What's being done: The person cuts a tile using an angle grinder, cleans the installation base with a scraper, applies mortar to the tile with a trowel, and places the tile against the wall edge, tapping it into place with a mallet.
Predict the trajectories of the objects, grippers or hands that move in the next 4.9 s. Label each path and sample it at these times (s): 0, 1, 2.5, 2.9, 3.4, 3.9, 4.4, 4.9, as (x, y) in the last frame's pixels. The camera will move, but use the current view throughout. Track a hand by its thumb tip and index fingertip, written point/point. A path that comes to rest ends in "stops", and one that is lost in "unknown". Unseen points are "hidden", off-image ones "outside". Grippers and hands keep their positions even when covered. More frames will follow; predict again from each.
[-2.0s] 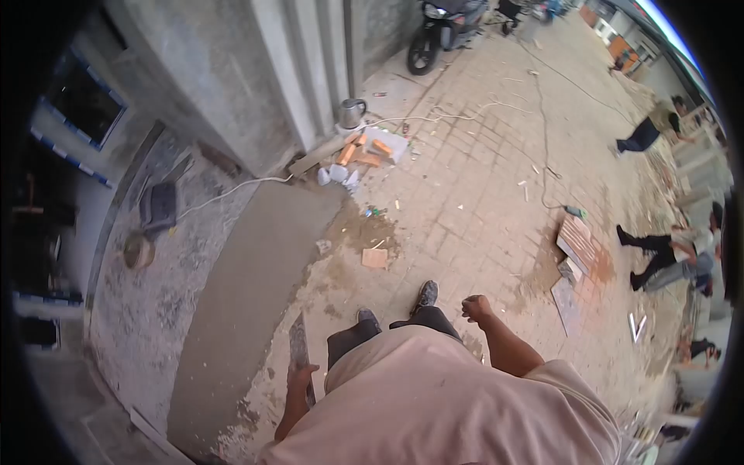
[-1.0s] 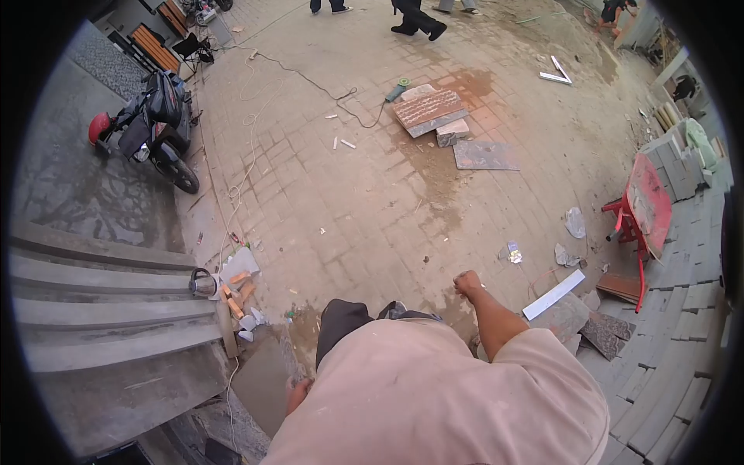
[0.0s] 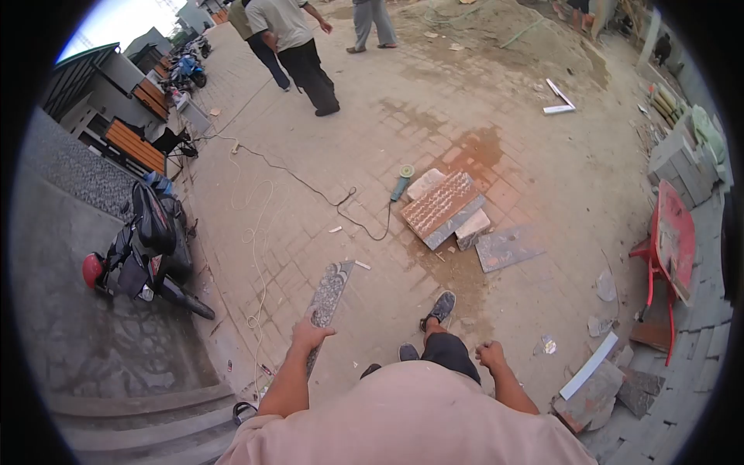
long grey pebble-patterned tile strip: (322, 312) (375, 183) (391, 153) (379, 152) (370, 152) (380, 150) (414, 172) (409, 169)
teal angle grinder with green disc: (401, 185) (401, 185) (401, 185) (402, 173) (398, 175) (410, 175) (437, 211) (437, 205)
left hand: (332, 332)/(310, 308) (373, 203)/(369, 186) (394, 163)/(391, 147) (383, 163)/(377, 145) (380, 160)/(370, 143) (383, 162)/(380, 143) (413, 187)/(426, 167) (404, 185)/(417, 166)
right hand: (476, 345)/(477, 349) (414, 272)/(415, 278) (437, 210)/(443, 203) (389, 187)/(404, 184) (391, 188)/(405, 184) (415, 183)/(420, 184) (432, 217)/(442, 222) (428, 216)/(440, 219)

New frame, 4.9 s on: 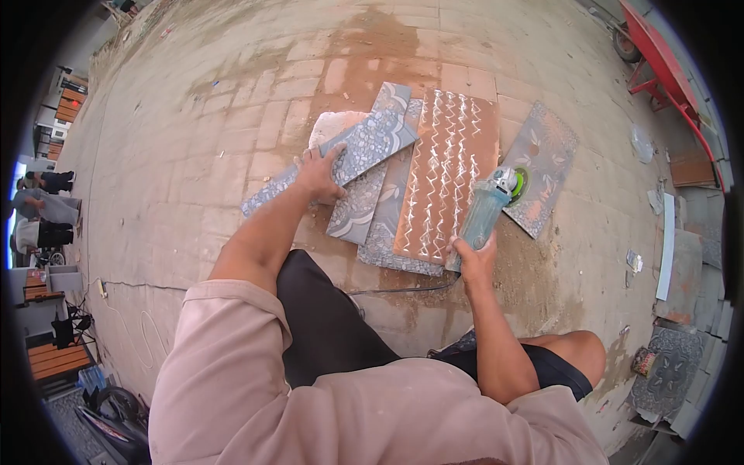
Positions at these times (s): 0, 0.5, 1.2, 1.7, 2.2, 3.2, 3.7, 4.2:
long grey pebble-patterned tile strip: (331, 160) (296, 167) (310, 168) (319, 165) (325, 165) (325, 165) (329, 161) (335, 158)
teal angle grinder with green disc: (486, 209) (438, 202) (386, 223) (393, 210) (428, 203) (434, 191) (397, 147) (395, 135)
left hand: (341, 197)/(342, 144) (311, 201)/(305, 151) (324, 194)/(339, 145) (325, 196)/(348, 145) (389, 216)/(394, 197) (396, 218)/(386, 192) (358, 185)/(362, 143) (358, 184)/(363, 143)
right hand: (456, 238)/(474, 223) (428, 245)/(445, 224) (400, 264)/(417, 243) (406, 246)/(422, 227) (430, 219)/(433, 218) (422, 213)/(432, 208) (392, 189)/(410, 168) (385, 176)/(401, 158)

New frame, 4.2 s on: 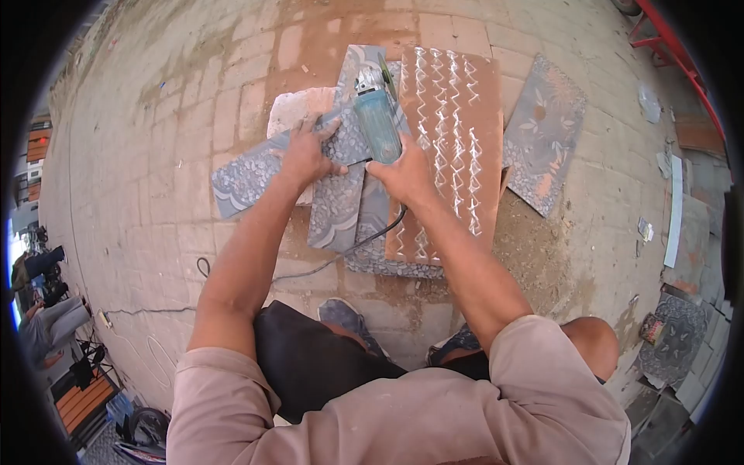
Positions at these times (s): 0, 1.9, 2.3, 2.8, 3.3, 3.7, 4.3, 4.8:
teal angle grinder with green disc: (377, 119) (377, 124) (380, 132) (384, 145) (389, 158) (393, 167) (396, 181) (380, 130)
right hand: (371, 166)/(389, 139) (371, 170)/(390, 143) (376, 180)/(397, 149) (380, 192)/(396, 163) (387, 207)/(404, 180) (387, 218)/(406, 186) (392, 226)/(409, 194) (378, 176)/(395, 150)

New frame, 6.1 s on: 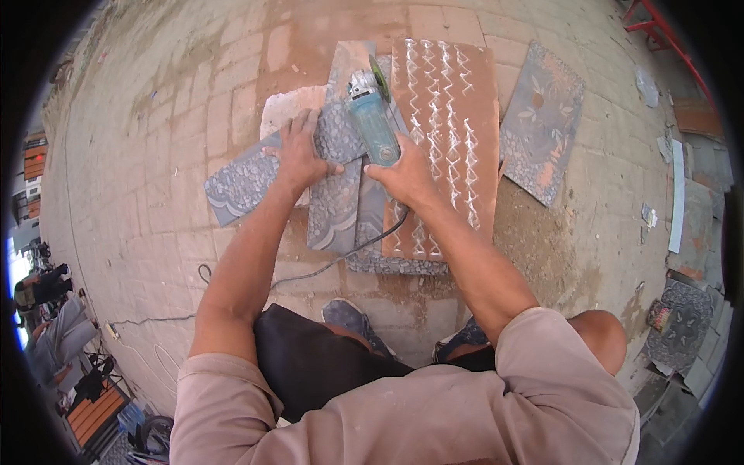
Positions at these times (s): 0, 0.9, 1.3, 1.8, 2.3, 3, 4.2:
long grey pebble-patterned tile strip: hidden (296, 155) (297, 155) (297, 156) (299, 155) (301, 151) (270, 191)
teal angle grinder with green disc: (372, 121) (378, 137) (381, 146) (383, 155) (388, 165) (393, 180) (426, 221)
right hand: (371, 168)/(387, 140) (378, 184)/(391, 154) (380, 194)/(397, 160) (383, 204)/(404, 167) (389, 211)/(405, 176) (392, 228)/(408, 191) (411, 226)/(419, 208)

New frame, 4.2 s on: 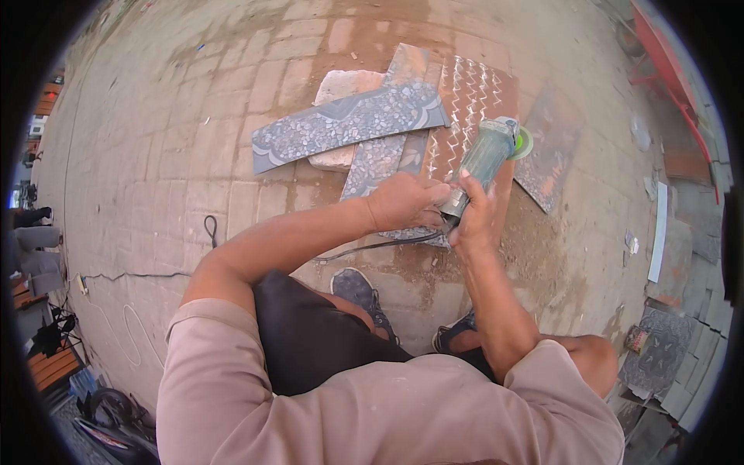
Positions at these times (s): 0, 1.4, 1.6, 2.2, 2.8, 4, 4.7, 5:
long grey pebble-patterned tile strip: (349, 122) (251, 106) (211, 106) (108, 105) hidden hidden outside outside
teal angle grinder with green disc: (482, 165) (426, 122) (425, 119) (421, 126) (421, 126) hidden hidden hidden
left hand: (440, 223)/(437, 200) (268, 128)/(232, 99) (224, 100)/(203, 93) (48, 156)/(153, 99) unknown
right hand: (464, 173)/(467, 167) (417, 171)/(448, 142) (407, 170)/(446, 144) (412, 182)/(447, 160) unknown

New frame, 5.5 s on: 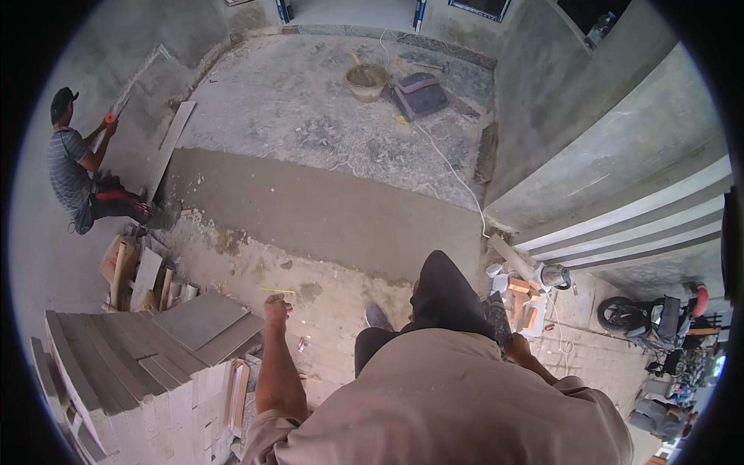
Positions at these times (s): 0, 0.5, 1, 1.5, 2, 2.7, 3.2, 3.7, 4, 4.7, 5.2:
long grey pebble-patterned tile strip: (500, 325) (470, 231) (441, 63) (445, 79) (379, 33) (383, 12) (368, 10) (429, 17) (456, 30) (454, 86) (455, 92)
left hand: (285, 302)/(286, 296) (338, 163)/(340, 164) (317, 105)/(314, 113) (256, 90)/(257, 94) outside outside outside outside (439, 5)/(439, 8) (445, 47)/(455, 46) (446, 48)/(455, 46)
right hand: (503, 346)/(509, 339) (476, 233)/(478, 230) (445, 62)/(451, 60) (448, 79)/(454, 79) (382, 31)/(388, 35) (393, 11)/(398, 16) (373, 8)/(375, 14) (433, 16)/(436, 23) (463, 32)/(464, 37) (457, 86)/(456, 92) (463, 92)/(462, 103)

